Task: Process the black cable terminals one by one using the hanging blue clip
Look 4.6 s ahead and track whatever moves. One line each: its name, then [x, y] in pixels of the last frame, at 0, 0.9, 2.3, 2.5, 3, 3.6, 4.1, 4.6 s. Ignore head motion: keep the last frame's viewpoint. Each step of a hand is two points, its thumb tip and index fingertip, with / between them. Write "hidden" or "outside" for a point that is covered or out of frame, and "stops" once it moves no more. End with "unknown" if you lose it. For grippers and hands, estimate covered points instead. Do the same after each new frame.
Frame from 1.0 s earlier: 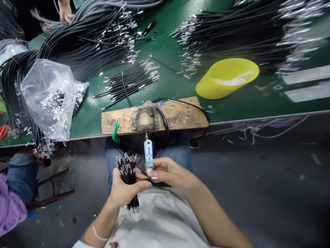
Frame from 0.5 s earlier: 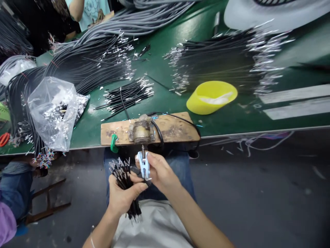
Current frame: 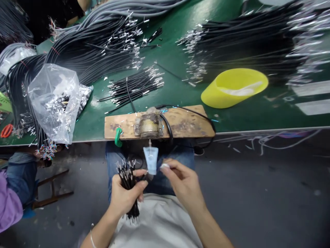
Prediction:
bundle of short black cables: [129, 189] [136, 204] [130, 184] [130, 190] [131, 189] [129, 182] [131, 191] [133, 198]
left hand: [147, 181]/[148, 175] [145, 183]/[146, 193] [151, 178]/[149, 181] [149, 184]/[148, 186] [149, 184]/[146, 184] [150, 174]/[151, 180] [144, 182]/[148, 178] [138, 179]/[144, 187]
right hand: [160, 166]/[161, 172] [148, 179]/[148, 183] [161, 143]/[144, 154] [159, 161]/[150, 167] [149, 177]/[144, 179] [153, 147]/[140, 153] [158, 172]/[160, 182] [148, 176]/[151, 187]

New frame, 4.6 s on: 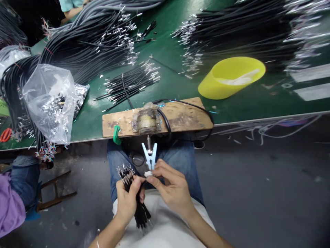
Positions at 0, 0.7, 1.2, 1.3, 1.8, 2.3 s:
bundle of short black cables: [135, 195] [137, 201] [140, 198] [138, 198] [130, 186] [131, 179]
left hand: [138, 176]/[145, 184] [145, 183]/[148, 191] [150, 181]/[146, 186] [150, 179]/[149, 188] [151, 181]/[148, 184] [147, 173]/[145, 178]
right hand: [148, 172]/[151, 183] [149, 174]/[146, 186] [155, 175]/[152, 182] [153, 175]/[152, 181] [157, 144]/[146, 154] [159, 141]/[142, 155]

